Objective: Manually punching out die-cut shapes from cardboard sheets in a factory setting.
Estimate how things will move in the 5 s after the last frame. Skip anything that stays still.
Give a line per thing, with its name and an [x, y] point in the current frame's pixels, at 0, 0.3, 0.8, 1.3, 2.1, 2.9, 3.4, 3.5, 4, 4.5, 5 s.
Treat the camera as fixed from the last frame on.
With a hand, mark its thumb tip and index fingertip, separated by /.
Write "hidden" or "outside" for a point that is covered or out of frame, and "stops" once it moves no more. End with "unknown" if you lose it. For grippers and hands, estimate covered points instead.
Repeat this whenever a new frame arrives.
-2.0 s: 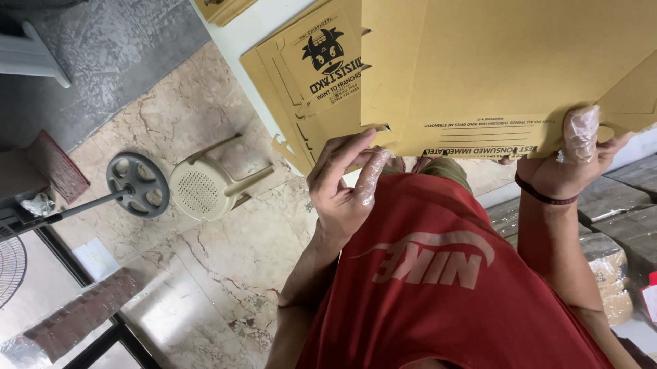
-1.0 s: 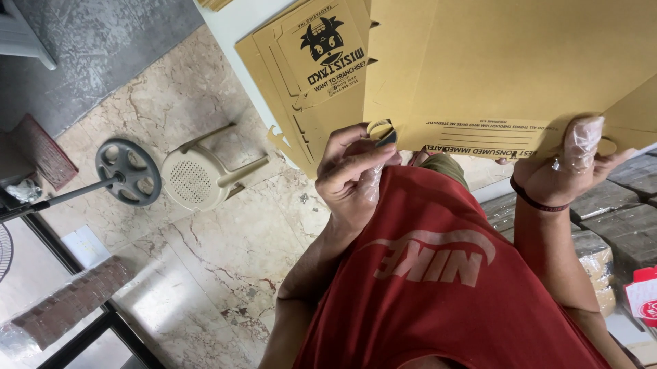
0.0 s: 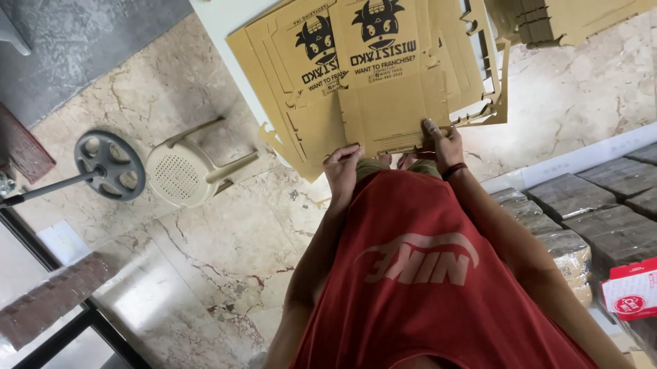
bunch of printed brown box blanks: [390, 72] [384, 71] [390, 73] [509, 65] [529, 89] [579, 91] [580, 89] [572, 84] [532, 53] [474, 61] [482, 24]
printed brown box blanks: [316, 82] [316, 82] [316, 82] [355, 74] [375, 98] [397, 81] [399, 93] [403, 91] [393, 48] stops
printed brown box blank: hidden hidden hidden hidden [317, 91] [317, 91] [317, 91] [317, 91] [317, 91] [305, 67] [304, 28]
left hand: [365, 150]/[359, 145] [354, 146]/[349, 141] [363, 148]/[357, 145] [344, 121]/[316, 99] [349, 115]/[345, 111] [344, 77]/[335, 67] [368, 101]/[353, 87] [369, 107]/[352, 95] [335, 68]/[284, 64] [289, 76]/[281, 71] [284, 75]/[272, 77]
right hand: [428, 119]/[435, 121] [442, 125]/[455, 124] [430, 121]/[432, 120] [519, 113]/[533, 110] [540, 137]/[556, 123] [589, 129]/[598, 129] [589, 140]/[600, 136] [583, 134]/[597, 128] [542, 130]/[556, 123] [499, 130]/[506, 126] [536, 127]/[547, 115]

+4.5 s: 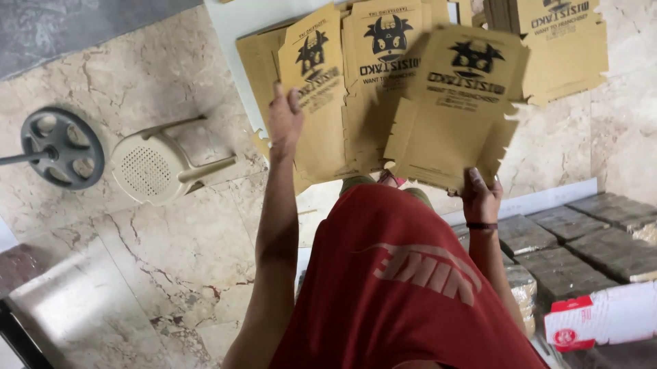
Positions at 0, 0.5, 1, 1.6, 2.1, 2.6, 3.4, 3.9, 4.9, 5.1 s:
bunch of printed brown box blanks: [459, 108] [472, 78] [575, 152] outside outside outside outside outside outside outside
printed brown box blank: [316, 87] [327, 54] [621, 112] outside outside outside outside stops
left hand: [293, 92]/[285, 86] [294, 91]/[281, 91] [565, 123]/[543, 105] outside outside outside outside outside unknown
right hand: [474, 170]/[480, 168] [507, 172]/[518, 164] [603, 204]/[601, 196] outside outside outside outside outside outside outside

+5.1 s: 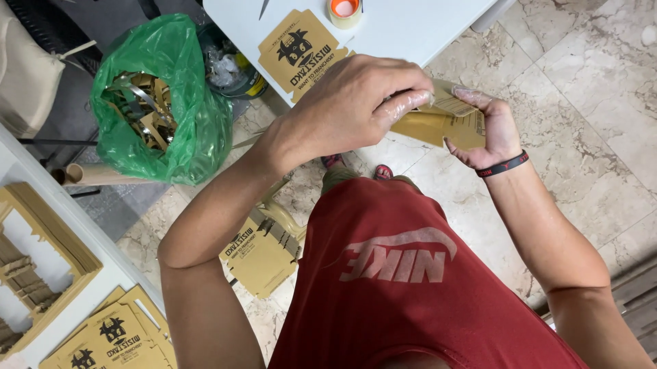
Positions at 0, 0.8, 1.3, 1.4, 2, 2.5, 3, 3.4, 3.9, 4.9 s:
bunch of printed brown box blanks: [441, 115] [454, 53] [453, 47] [450, 43] [432, 41] [375, 34] [341, 62] [341, 55] [317, 62] [312, 66]
left hand: [421, 94]/[421, 100] [357, 123]/[358, 104] [348, 101]/[353, 89] [347, 97]/[352, 87] [336, 92]/[341, 85] [314, 68]/[315, 56] [320, 115]/[322, 112] [286, 91]/[288, 85] [286, 97]/[287, 89] [287, 102]/[286, 92]
right hand: [459, 93]/[454, 90] [493, 105]/[476, 80] [491, 87]/[471, 73] [489, 87]/[470, 74] [456, 98]/[458, 82] [417, 56]/[407, 49] [394, 84]/[384, 97] [390, 99]/[395, 98] [391, 113]/[406, 110] [327, 138]/[326, 133]

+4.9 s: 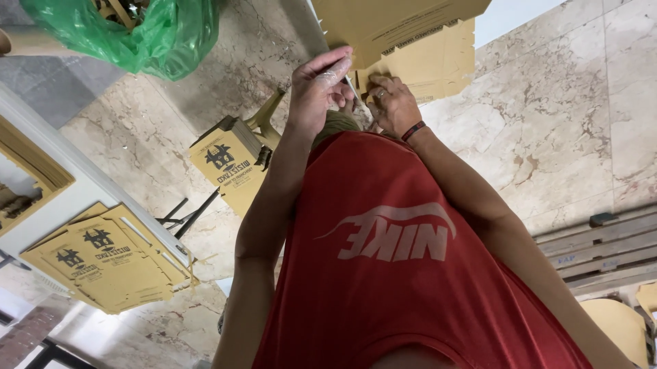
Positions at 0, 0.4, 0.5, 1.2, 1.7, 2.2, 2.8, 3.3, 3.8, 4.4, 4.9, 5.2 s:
bunch of printed brown box blanks: [395, 21] [386, 9] [387, 1] outside outside outside outside outside outside [393, 4] [382, 7] outside
foil-backed brown box blank: [426, 67] [445, 40] [454, 33] [532, 36] [536, 25] [486, 1] outside outside [418, 67] hidden hidden hidden
left hand: [347, 66]/[348, 49] [345, 57]/[347, 40] [350, 53]/[352, 35] [361, 34]/[365, 13] [363, 25]/[366, 3] outside outside outside [367, 37]/[373, 36] [373, 111]/[372, 106] [320, 5]/outside outside
right hand: [369, 100]/[370, 92] [457, 65]/[451, 60] [489, 55]/[484, 44] outside/[595, 17] outside [554, 12]/outside [567, 26]/[563, 3] [527, 33]/[523, 11] [385, 111]/[372, 105] [414, 112]/[418, 114] outside [446, 1]/outside

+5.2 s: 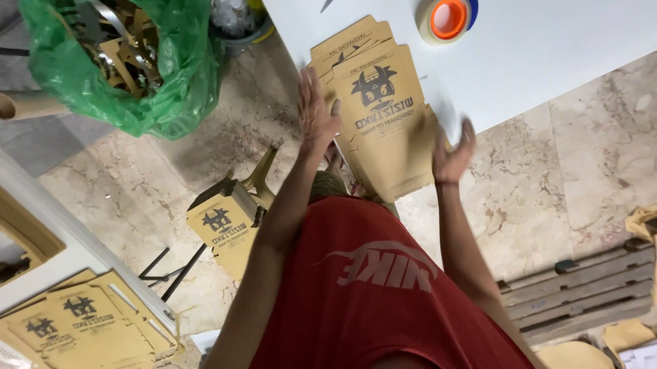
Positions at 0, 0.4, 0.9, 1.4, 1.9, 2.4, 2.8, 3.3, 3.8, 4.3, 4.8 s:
bunch of printed brown box blanks: [386, 118] [379, 106] [375, 109] [385, 108] [385, 108] hidden hidden hidden hidden hidden hidden
printed brown box blanks: [94, 328] [94, 328] [94, 328] [94, 328] [94, 328] [94, 328] [94, 328] [92, 336] [79, 368] outside outside
left hand: [338, 98]/[306, 67] [342, 78]/[337, 38] [330, 77]/[310, 58] [310, 224]/[294, 216] [329, 339]/[323, 335] outside outside [104, 350]/[94, 343] outside/[104, 359] outside outside
right hand: [433, 128]/[459, 116] [394, 175]/[393, 174] [428, 150]/[441, 142] [432, 159]/[437, 146] [376, 259]/[376, 243] [213, 357]/[218, 341] [140, 361]/[142, 340] [137, 351]/[141, 336] outside outside outside

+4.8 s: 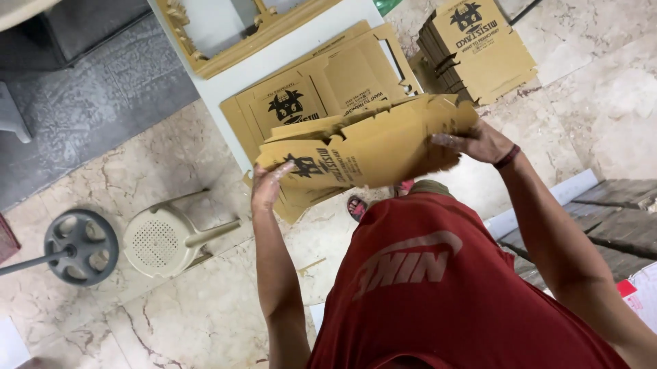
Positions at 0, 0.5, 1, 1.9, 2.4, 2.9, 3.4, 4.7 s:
printed brown box blanks: [359, 149] [349, 127] [366, 81] [496, 25] [492, 27] [473, 61] hidden hidden
left hand: [297, 170]/[287, 154] [288, 153]/[279, 139] [290, 117]/[284, 115] [499, 57]/[503, 40] [377, 155]/[376, 147] [351, 161]/[327, 134] [349, 163]/[329, 129] [335, 174]/[336, 135]
right hand: [433, 137]/[432, 138] [412, 108]/[414, 96] [442, 75]/[437, 75] [502, 86]/[506, 90] [510, 79]/[513, 91] [379, 168]/[374, 173] [363, 160]/[360, 169] [360, 166]/[359, 180]

